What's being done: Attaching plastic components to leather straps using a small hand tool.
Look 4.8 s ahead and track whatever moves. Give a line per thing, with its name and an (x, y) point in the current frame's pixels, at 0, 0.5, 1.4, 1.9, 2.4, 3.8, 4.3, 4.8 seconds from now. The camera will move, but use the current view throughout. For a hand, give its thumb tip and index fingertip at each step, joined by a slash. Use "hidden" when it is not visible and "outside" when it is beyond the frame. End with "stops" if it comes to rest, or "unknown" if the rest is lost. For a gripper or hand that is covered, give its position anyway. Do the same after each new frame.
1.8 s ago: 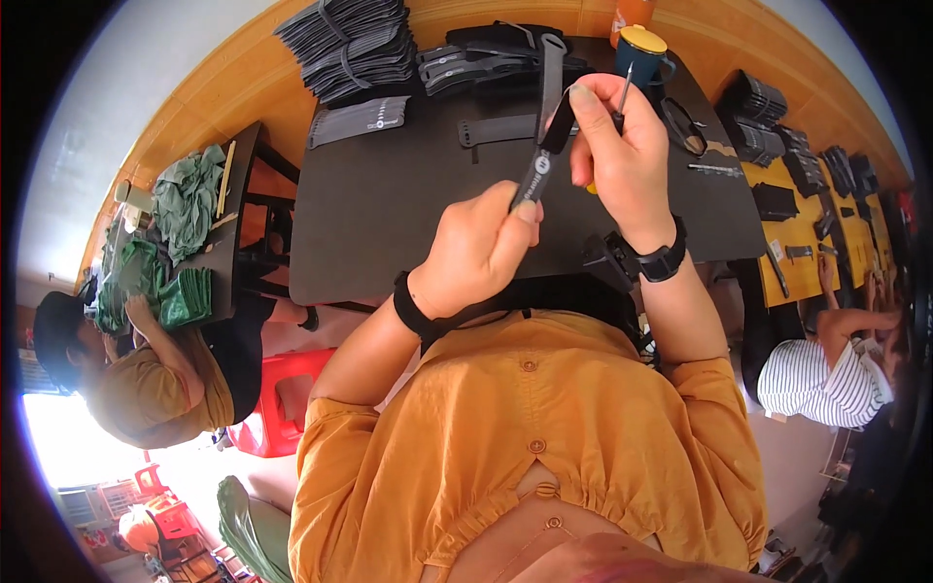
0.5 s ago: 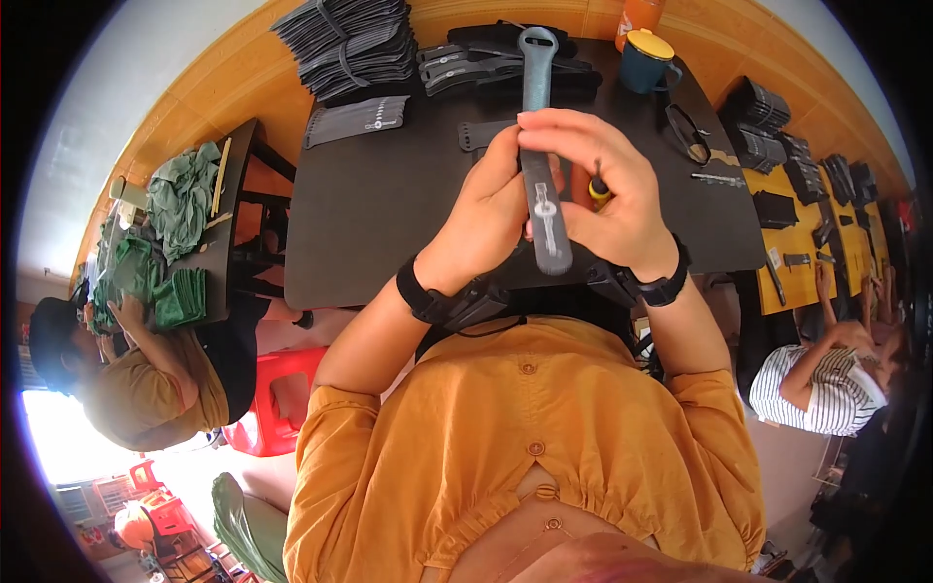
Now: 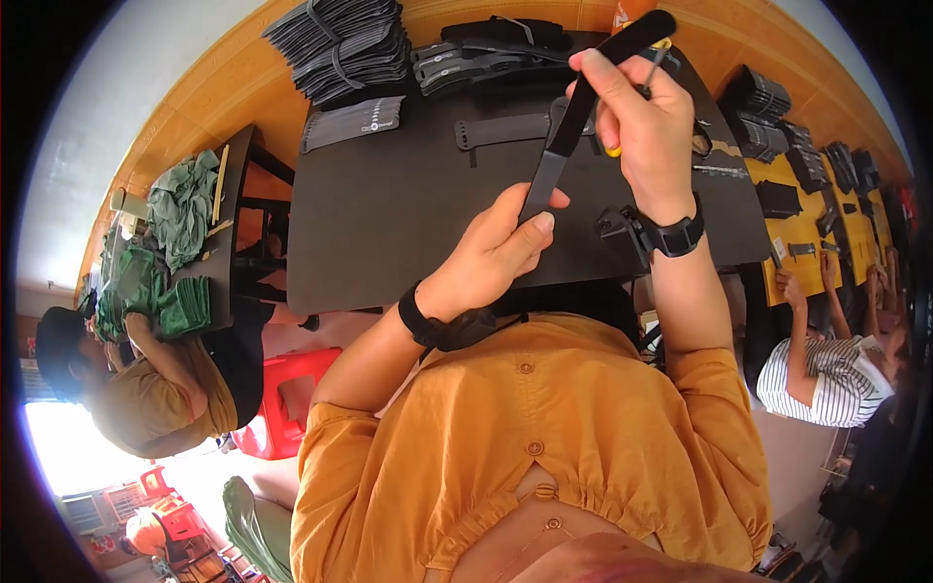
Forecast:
gray strap with white logo: (574, 117) (580, 199) (610, 155) (547, 203) (529, 158) stops
thin stack of gray straps: (555, 128) (536, 116) (380, 179) stops
small yellow-handled screwdriver: (639, 99) (597, 164) (615, 166) (636, 192) (635, 145) hidden (627, 141) (629, 141)
left hand: (547, 213)/(560, 197) (539, 144)/(549, 153) (438, 157)/(447, 142) (487, 208)/(480, 220) (468, 162)/(462, 174) (465, 157)/(453, 173) stops
right hand: (599, 56)/(594, 85) (536, 150)/(537, 121) (561, 169)/(556, 166) (610, 216)/(595, 209) (602, 148)/(607, 156) unknown

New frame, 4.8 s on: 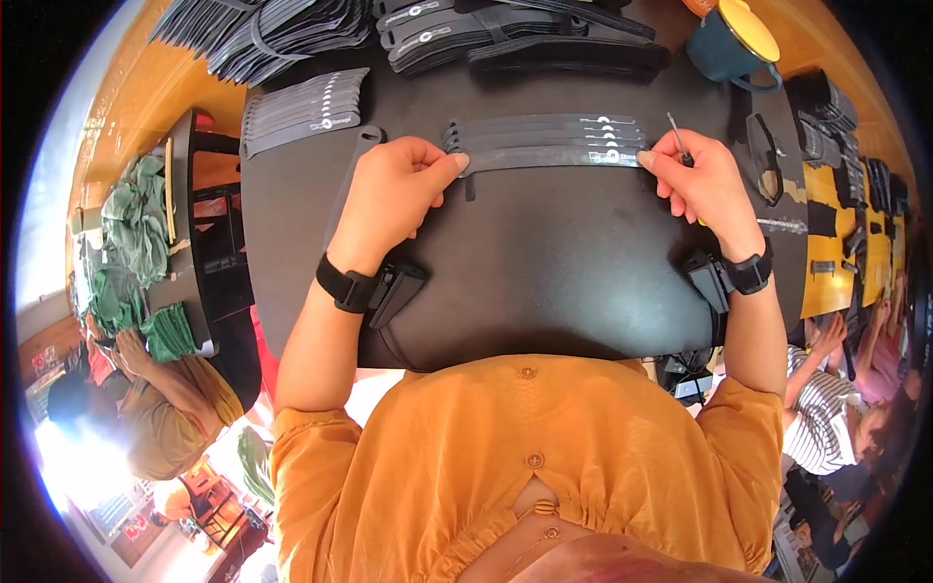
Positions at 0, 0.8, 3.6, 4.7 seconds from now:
thin stack of gray straps: (350, 172) (350, 172) (498, 139) (413, 107)
small yellow-handled screwdriver: (687, 160) (680, 153) (559, 278) (480, 293)
left hand: (463, 161)/(445, 175) (460, 155)/(442, 171) (248, 350)/(297, 289) (366, 234)/(439, 177)
right hand: (645, 156)/(656, 169) (641, 155)/(652, 164) (506, 261)/(507, 249) (487, 311)/(491, 299)

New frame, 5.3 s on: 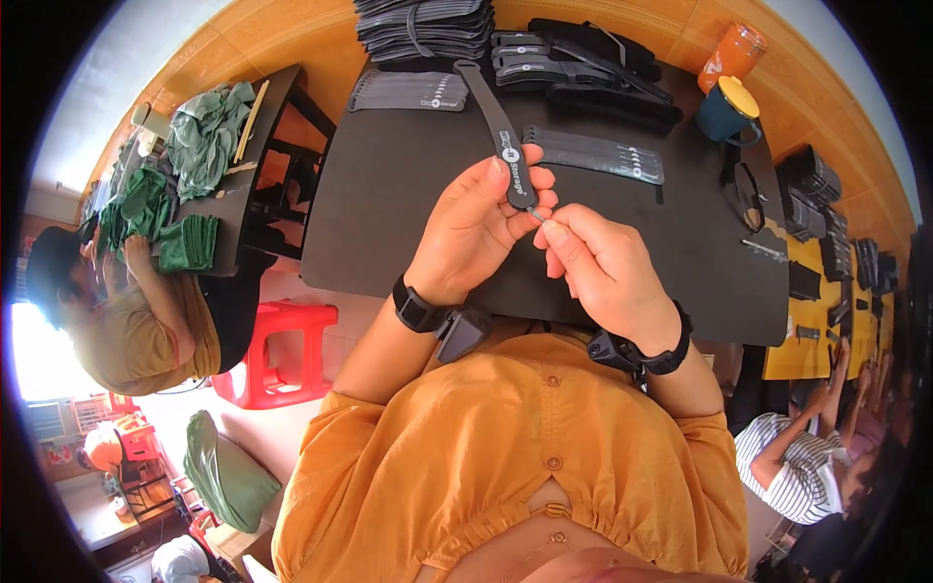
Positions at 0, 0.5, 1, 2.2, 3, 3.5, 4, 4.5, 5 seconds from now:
thin stack of gray straps: (497, 124) (485, 125) (484, 133) (493, 139) (503, 150) (505, 151) (509, 152) (504, 149) (495, 149)
small yellow-handled screwdriver: (545, 222) (548, 227) (562, 240) (577, 276) stops
left hand: (488, 156)/(532, 148) (493, 169)/(527, 157) (493, 170)/(524, 162) (494, 170)/(530, 172) (497, 174)/(538, 184) (498, 178)/(538, 188) (501, 176)/(540, 189) (506, 184)/(540, 188) unknown
right hand: (553, 227)/(547, 244) (552, 237)/(556, 245) (557, 238)/(563, 192) (554, 237)/(529, 201) (555, 250)/(531, 211) (555, 254)/(533, 214) (558, 255)/(536, 213) (557, 253)/(535, 217) (551, 251)/(529, 215)

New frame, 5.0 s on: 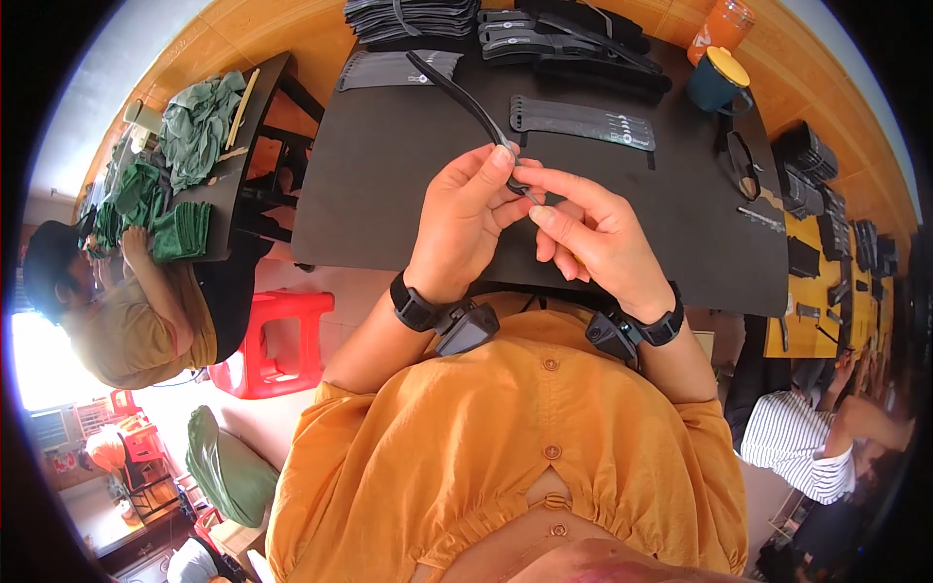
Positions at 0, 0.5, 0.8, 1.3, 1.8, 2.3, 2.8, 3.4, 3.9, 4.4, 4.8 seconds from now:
thin stack of gray straps: (480, 112) (465, 109) (473, 101) (487, 109) (480, 152) (483, 162) (475, 159) (443, 178) (457, 189) (477, 173) (451, 172)
small yellow-handled screwdriver: (561, 236) (562, 248) (554, 232) (575, 238) (564, 228) (551, 217) (536, 205) (531, 207) (549, 217) (553, 215) (536, 190)
right hand: (540, 211)/(517, 176) (536, 212)/(513, 175) (533, 206)/(515, 169) (551, 204)/(530, 176) (543, 209)/(512, 180) (520, 220)/(493, 186) (486, 209)/(481, 185) (482, 191)/(478, 187) (498, 216)/(491, 214) (514, 188)/(510, 189) (493, 183)/(491, 188)

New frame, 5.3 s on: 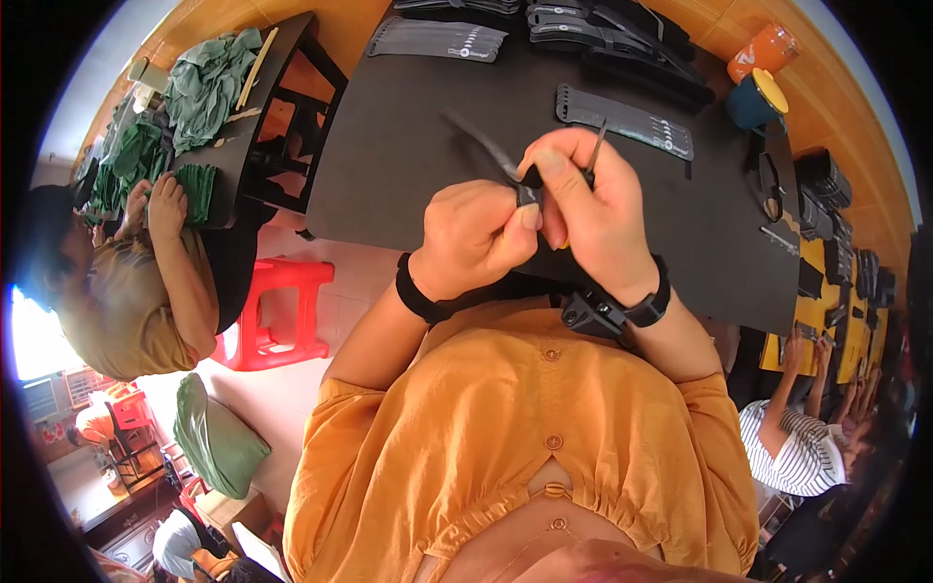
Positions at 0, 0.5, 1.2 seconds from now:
thin stack of gray straps: (499, 157) (507, 115) (543, 160)
small yellow-handled screwdriver: (589, 175) (604, 165) (624, 150)
left hand: (534, 210)/(510, 225) (523, 189)/(519, 204) (550, 218)/(556, 189)
right hand: (545, 153)/(537, 167) (518, 182)/(520, 167) (575, 122)/(571, 121)

